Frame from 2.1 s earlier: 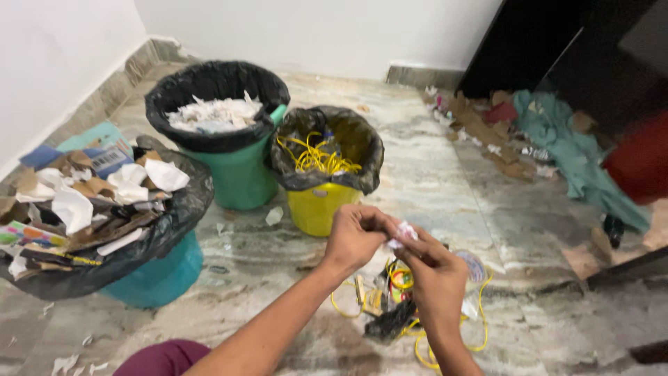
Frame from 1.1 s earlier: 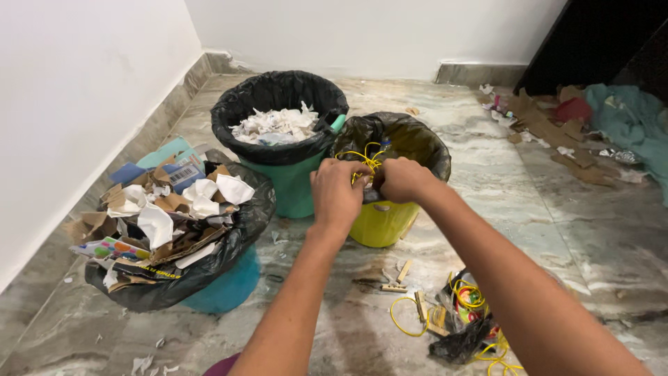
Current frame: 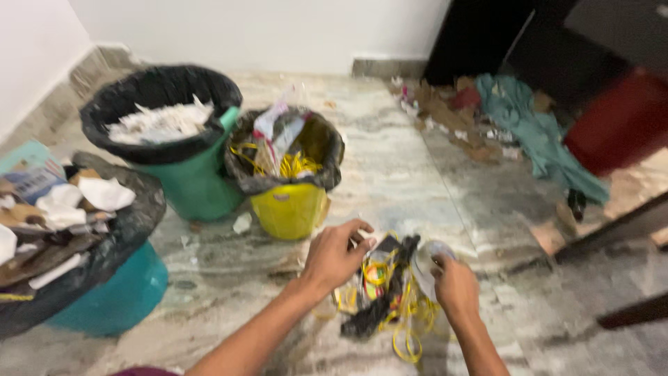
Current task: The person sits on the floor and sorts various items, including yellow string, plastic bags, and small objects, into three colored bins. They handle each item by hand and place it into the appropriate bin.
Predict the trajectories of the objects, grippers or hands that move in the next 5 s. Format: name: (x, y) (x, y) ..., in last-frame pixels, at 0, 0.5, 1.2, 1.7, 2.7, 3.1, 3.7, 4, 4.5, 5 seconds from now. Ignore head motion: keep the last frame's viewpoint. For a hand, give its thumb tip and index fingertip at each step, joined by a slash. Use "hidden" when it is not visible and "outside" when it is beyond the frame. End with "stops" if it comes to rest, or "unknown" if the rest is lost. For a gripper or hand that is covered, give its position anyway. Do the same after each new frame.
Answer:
roll of tape: (430, 267) (356, 135) (256, 148) (271, 158) stops
small black plastic bag: (376, 306) hidden hidden hidden (370, 316) (381, 300) (381, 277) (384, 275) (391, 256) (374, 241)
left hand: (374, 241)/(370, 231) (228, 131)/(217, 120) (222, 158)/(209, 142) (228, 151)/(224, 139) (363, 265)/(366, 258) (367, 269)/(368, 263) (383, 261)/(383, 240) (383, 253)/(389, 242) (379, 258)/(386, 249) (364, 233)/(368, 224)
right hand: (436, 269)/(434, 258) (360, 161)/(365, 141) (263, 155)/(262, 155) (267, 176)/(263, 174) (384, 293)/(383, 254) (403, 274)/(392, 246) (413, 249)/(420, 236) (388, 248)/(395, 231) (401, 253)/(396, 244) (382, 261)/(382, 233)

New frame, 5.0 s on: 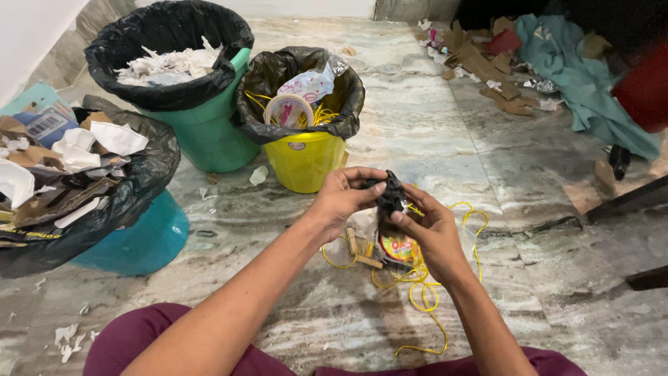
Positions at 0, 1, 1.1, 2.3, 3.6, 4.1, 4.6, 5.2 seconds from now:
small black plastic bag: (390, 198) (404, 199) (409, 190) (320, 108) (295, 117) (294, 122) stops
clear wrapper with magenta band: (460, 235) (460, 235) (402, 251) (291, 133) hidden hidden hidden hidden
small clear plastic scrap: hidden hidden hidden hidden hidden (408, 230) (396, 215) (399, 219)
left hand: (380, 189)/(385, 180) (391, 190)/(398, 182) (394, 188)/(402, 173) (275, 83)/(293, 78) (245, 83)/(245, 74) (369, 203)/(375, 195) (387, 222)/(394, 200) (396, 218)/(394, 207)
right hand: (397, 218)/(399, 189) (411, 194)/(409, 173) (420, 186)/(418, 171) (292, 121)/(304, 100) (287, 117)/(282, 115) (393, 244)/(401, 215) (417, 221)/(413, 209) (408, 219)/(401, 203)

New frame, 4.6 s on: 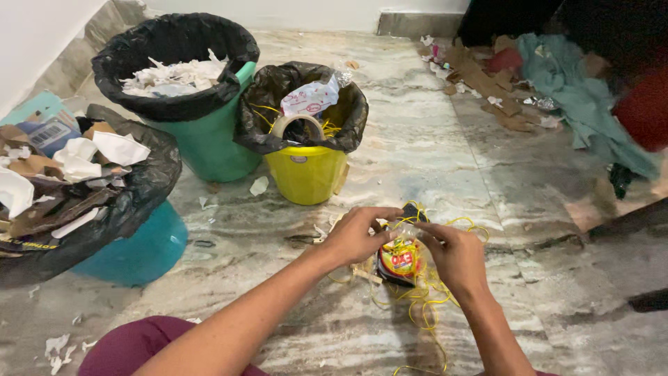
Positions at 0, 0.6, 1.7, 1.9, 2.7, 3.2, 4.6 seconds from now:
small clear plastic scrap: (402, 230) (406, 235) (386, 257) (382, 260) (384, 220) (379, 209) hidden
left hand: (393, 237)/(400, 215) (402, 233)/(401, 222) (354, 210)/(352, 192) (353, 206)/(352, 196) (381, 226)/(387, 208) (375, 206)/(374, 201) (275, 125)/(270, 117)
right hand: (423, 236)/(419, 224) (415, 235)/(408, 218) (369, 273)/(366, 247) (380, 253)/(378, 244) (396, 229)/(385, 224) (394, 225)/(383, 212) (322, 119)/(327, 121)

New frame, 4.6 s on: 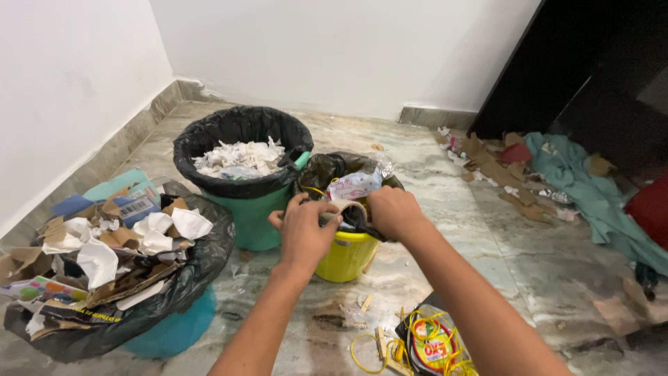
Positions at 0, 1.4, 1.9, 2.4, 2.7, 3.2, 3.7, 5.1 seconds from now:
clear plastic pouch with barcode label: hidden (492, 338) (482, 364) (472, 327) (443, 318) (433, 320) (423, 314) hidden
left hand: (339, 219)/(334, 211) (441, 326)/(442, 318) (445, 318)/(437, 301) (457, 324)/(440, 284) (437, 314)/(443, 304) (420, 300)/(428, 282) (426, 311)/(427, 300) (306, 205)/(302, 196)
right hand: (375, 212)/(379, 214) (510, 344)/(508, 319) (500, 351)/(480, 320) (484, 319)/(482, 310) (469, 317)/(462, 306) (447, 323)/(450, 300) (449, 323)/(439, 309) (317, 202)/(319, 202)

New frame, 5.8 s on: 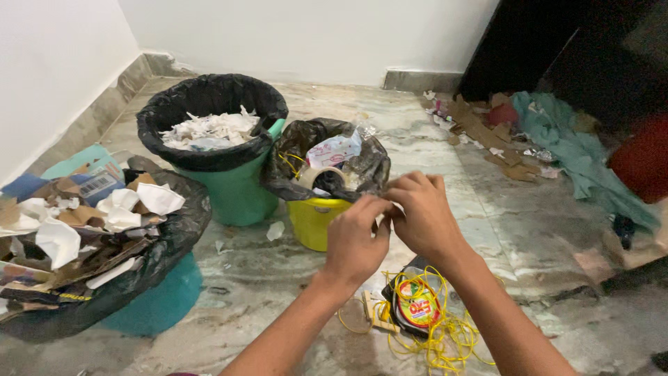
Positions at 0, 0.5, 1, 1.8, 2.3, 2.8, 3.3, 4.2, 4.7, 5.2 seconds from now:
yellow string: (420, 295) (426, 286) (435, 265) (422, 254) (443, 266) (438, 233) (346, 169) (308, 142) (291, 158) (291, 158)
left hand: (382, 222)/(389, 210) (401, 270)/(401, 261) (437, 259)/(434, 239) (406, 232)/(411, 232) (429, 258)/(427, 267) (413, 254)/(416, 239) (335, 175)/(344, 175) (270, 167)/(262, 152) (349, 229)/(349, 224) (338, 293)/(342, 275)
right hand: (393, 212)/(384, 203) (434, 295)/(436, 276) (437, 255)/(433, 247) (437, 269)/(428, 256) (485, 226)/(466, 247) (487, 215)/(449, 231) (352, 167)/(342, 180) (289, 175)/(292, 168) (412, 168)/(406, 169) (364, 279)/(350, 274)

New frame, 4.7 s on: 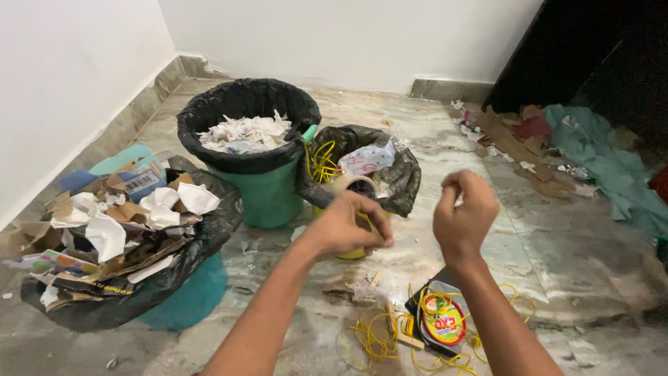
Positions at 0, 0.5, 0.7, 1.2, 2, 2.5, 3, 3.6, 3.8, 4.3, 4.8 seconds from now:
looped yellow string: (372, 336) (372, 336) (372, 336) (372, 336) (372, 336) (372, 336) (372, 336) (372, 336) (372, 336) (372, 336) (399, 347)
crumpled clear plastic scrap: (364, 291) (366, 294) (367, 296) (374, 270) (338, 165) hidden hidden hidden hidden hidden hidden
wooden clothespin: (377, 278) (382, 273) (383, 271) (388, 267) (357, 149) hidden hidden hidden hidden hidden hidden
wooden clothespin: (410, 341) (410, 341) (410, 341) (410, 341) (410, 341) (410, 341) (410, 341) (410, 341) (408, 344) (418, 329) (428, 315)
left hand: (384, 243)/(384, 238) (362, 304)/(367, 286) (362, 304)/(364, 291) (378, 281)/(373, 267) (316, 163)/(325, 159) (315, 172)/(319, 168) (333, 162)/(340, 159) (379, 324)/(390, 324) (389, 321)/(396, 320) (391, 321)/(391, 318) (398, 336)/(387, 313)
right hand: (452, 185)/(445, 185) (390, 293)/(376, 286) (390, 296)/(382, 290) (394, 273)/(392, 261) (357, 156)/(358, 144) (336, 169)/(333, 167) (351, 160)/(345, 153) (423, 334)/(416, 324) (418, 363)/(414, 348) (425, 349)/(418, 339) (435, 331)/(437, 316)

